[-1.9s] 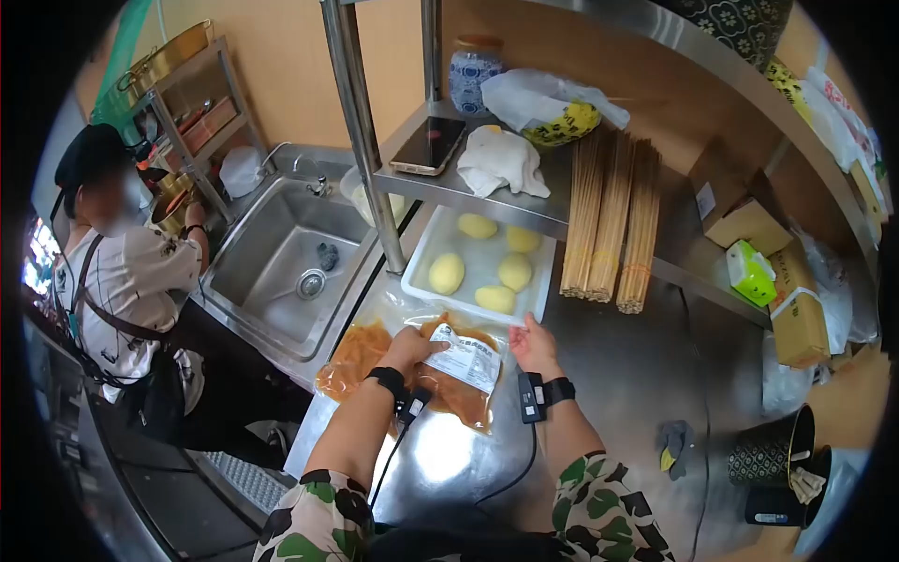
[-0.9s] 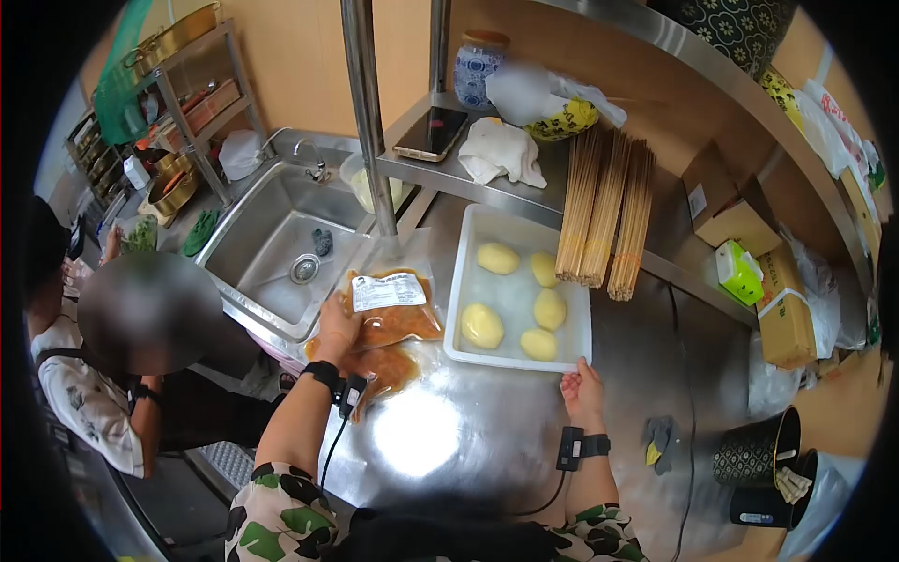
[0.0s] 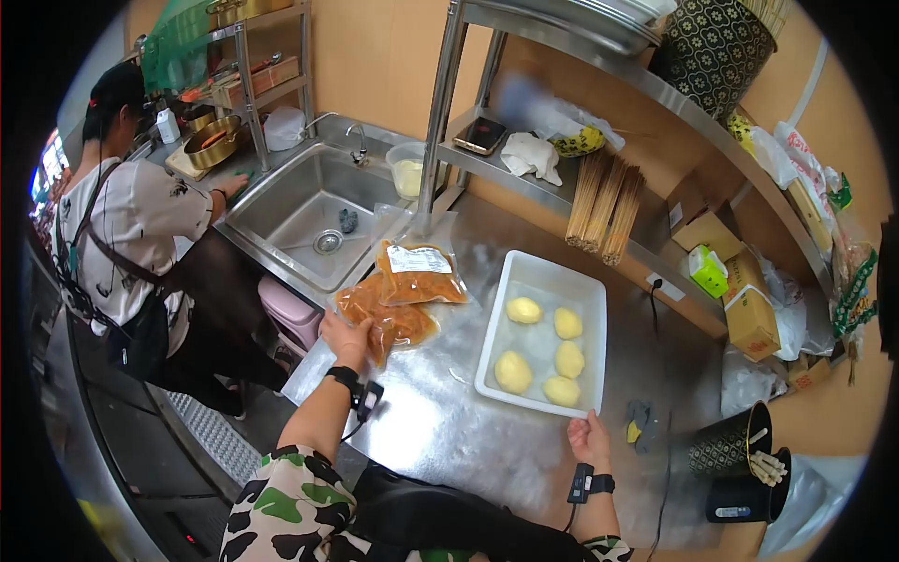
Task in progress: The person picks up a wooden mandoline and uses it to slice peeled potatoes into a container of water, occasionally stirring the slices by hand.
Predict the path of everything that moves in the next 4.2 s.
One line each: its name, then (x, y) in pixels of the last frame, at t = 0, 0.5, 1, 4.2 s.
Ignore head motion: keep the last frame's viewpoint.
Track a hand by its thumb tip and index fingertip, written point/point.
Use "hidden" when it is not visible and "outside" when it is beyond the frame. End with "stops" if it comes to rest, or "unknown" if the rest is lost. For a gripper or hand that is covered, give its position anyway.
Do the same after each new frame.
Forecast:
plain orange food pouch: (386, 316) (367, 308) (378, 308) (404, 321)
wooden mandoline slicer: (808, 211) (808, 211) (808, 211) (840, 198)
left hand: (365, 324)/(327, 308) (373, 309)/(369, 308) (388, 304)/(389, 304) (323, 449)/(323, 449)
right hand: (593, 410)/(586, 416) (578, 409)/(566, 413) (571, 410)/(560, 408) unknown

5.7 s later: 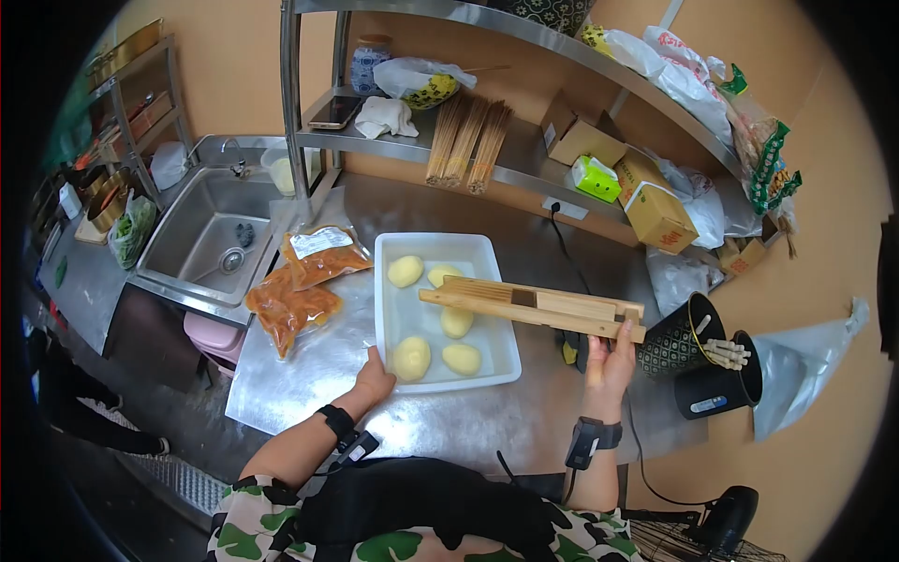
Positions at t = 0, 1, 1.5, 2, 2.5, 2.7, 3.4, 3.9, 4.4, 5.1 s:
wooden mandoline slicer: (534, 305) (297, 356) (285, 379) (359, 403) (394, 400) (401, 394) (408, 372) (408, 366) (406, 368) (394, 374)
large peeled potato: (410, 358) (410, 358) (410, 358) (447, 346) (486, 332) (494, 327) (426, 348) (405, 335) (426, 338) (408, 357)
left hand: (387, 376)/(375, 352) (278, 349)/(303, 344) (263, 388)/(287, 378) (336, 394)/(359, 392) (378, 386)/(400, 386) (390, 380)/(406, 381) (402, 438)/(412, 409) (406, 431)/(420, 407) (410, 429)/(430, 420) (395, 438)/(418, 431)
right hand: (633, 324)/(626, 315) (467, 389)/(474, 386) (454, 406)/(463, 402) (411, 371)/(391, 361) (477, 338)/(485, 319) (510, 318)/(493, 315) (414, 325)/(426, 336) (401, 338)/(407, 312) (424, 345)/(431, 319) (409, 371)/(414, 336)

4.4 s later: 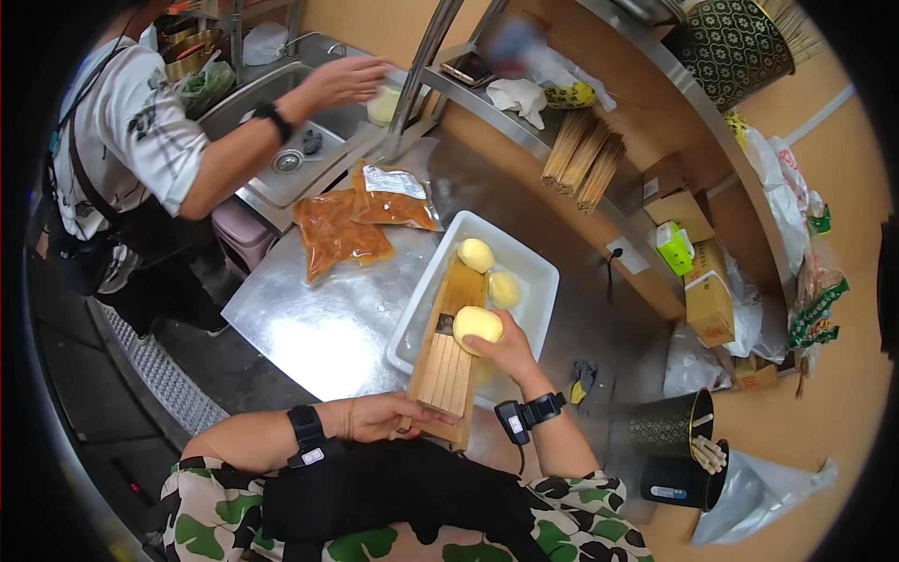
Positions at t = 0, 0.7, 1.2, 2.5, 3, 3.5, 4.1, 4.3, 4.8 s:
wooden mandoline slicer: (449, 351) (435, 352) (431, 339) (437, 337) (429, 335) stops
large peeled potato: (478, 329) (455, 341) (498, 315) (463, 314) (436, 331) (461, 291) (430, 324) (466, 274) (444, 305)
left hand: (430, 415)/(450, 411) (411, 418)/(433, 418) (400, 404)/(422, 406) (395, 395)/(421, 390) (387, 396)/(418, 394) (390, 398)/(420, 395) stops
right hand: (471, 334)/(486, 311) (447, 354)/(467, 322) (522, 308)/(495, 302) (451, 312)/(467, 292) (425, 322)/(444, 305) (450, 282)/(470, 277) (421, 325)/(436, 306) (467, 255)/(479, 253) (442, 296)/(452, 283)

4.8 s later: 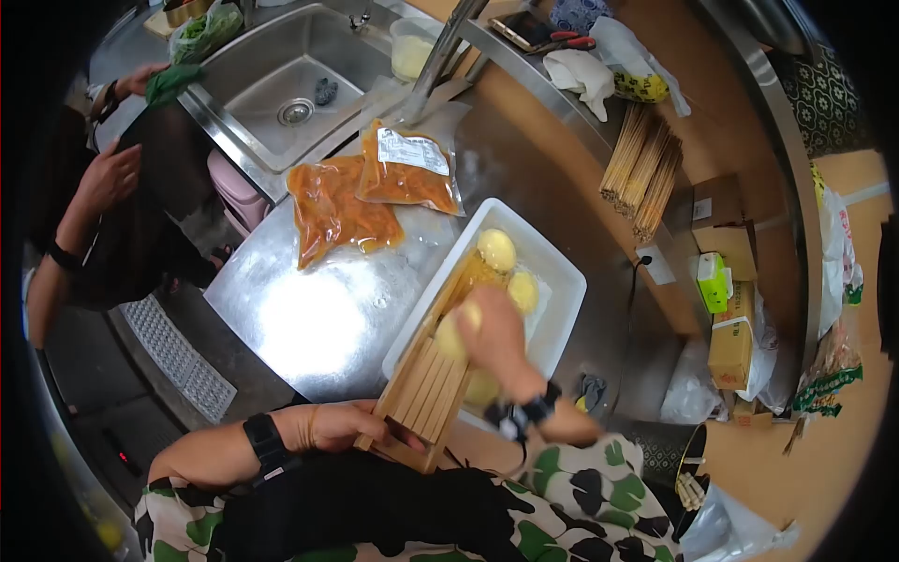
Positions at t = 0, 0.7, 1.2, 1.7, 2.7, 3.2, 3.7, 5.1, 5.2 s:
large peeled potato: (458, 330) (477, 295) (439, 372) (460, 330) (450, 340) (433, 384) (458, 316) (455, 328) (478, 299)
right hand: (456, 313)/(470, 296) (480, 270)/(489, 264) (468, 295)/(478, 291) (468, 311)/(476, 308) (456, 323)/(459, 319) (450, 345)/(448, 339) (470, 303)/(468, 299) (454, 304)/(456, 303) (476, 272)/(477, 271)

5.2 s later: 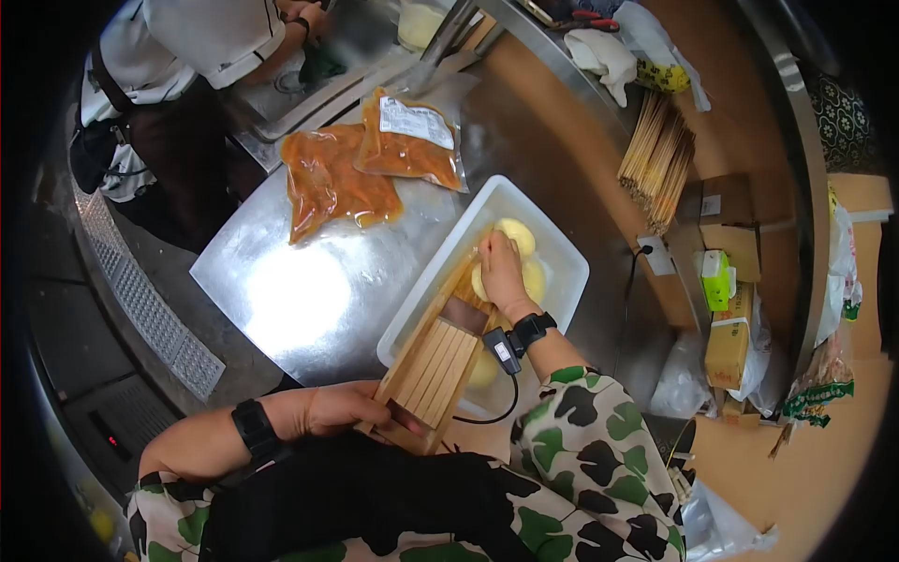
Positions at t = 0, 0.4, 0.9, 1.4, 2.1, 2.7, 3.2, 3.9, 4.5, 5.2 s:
wooden mandoline slicer: (441, 347) (439, 347) (440, 345) (438, 344) (442, 343) (457, 342) (480, 365) (380, 309) (457, 334) (479, 351)
large peeled potato: (482, 281) (473, 290) (476, 281) (479, 285) (464, 324) (490, 295) (572, 337) (554, 396) stops
peeled potato: (515, 236) (515, 236) (515, 236) (515, 236) (515, 236) (515, 236) (515, 236) (515, 236) (559, 284) (597, 330)
left hand: (389, 425)/(420, 412) (391, 427)/(418, 415) (390, 424)/(419, 416) (392, 424)/(418, 419) (394, 425)/(421, 420) (398, 422)/(426, 394) (382, 427)/(414, 396) (234, 428)/(293, 383) (324, 406)/(375, 380) (410, 429)/(435, 413)
right hand: (480, 252)/(481, 252) (480, 253)/(480, 250) (482, 252)/(480, 244) (487, 257)/(482, 249) (472, 300)/(465, 295) (489, 311)/(491, 285) (582, 345)/(585, 334) (473, 315)/(468, 291) (517, 285)/(524, 255) (597, 318)/(569, 294)

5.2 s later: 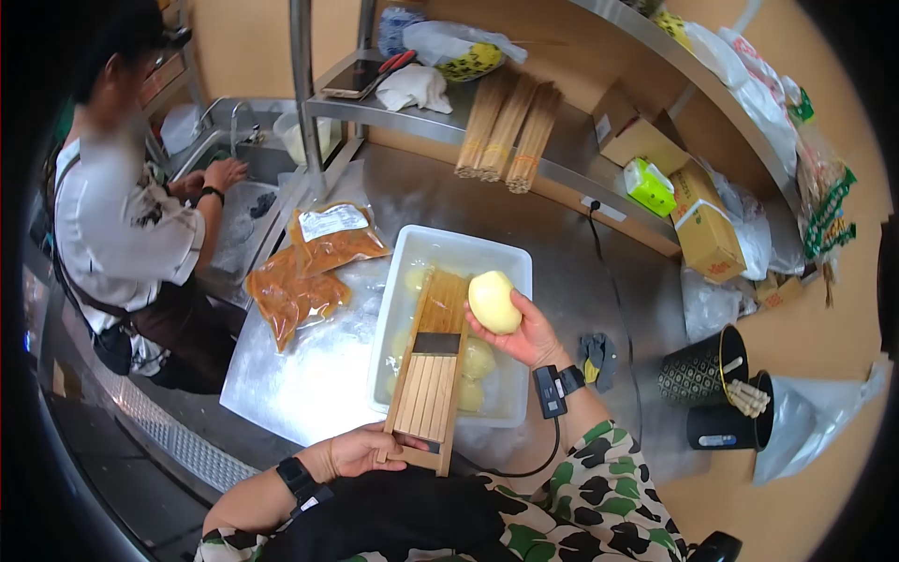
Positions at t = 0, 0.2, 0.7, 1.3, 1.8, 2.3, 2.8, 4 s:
wooden mandoline slicer: (431, 368) (427, 371) (415, 373) (415, 371) (409, 370) stops
peeled potato: (494, 302) (472, 310) (432, 340) (462, 322) (453, 348) (437, 353) (424, 386) (426, 382)
right hand: (513, 292)/(485, 286) (453, 318)/(462, 290) (418, 362)/(415, 314) (467, 325)/(443, 315) (432, 352)/(438, 332) (421, 373)/(416, 332) (405, 393)/(400, 361) (409, 381)/(400, 367)

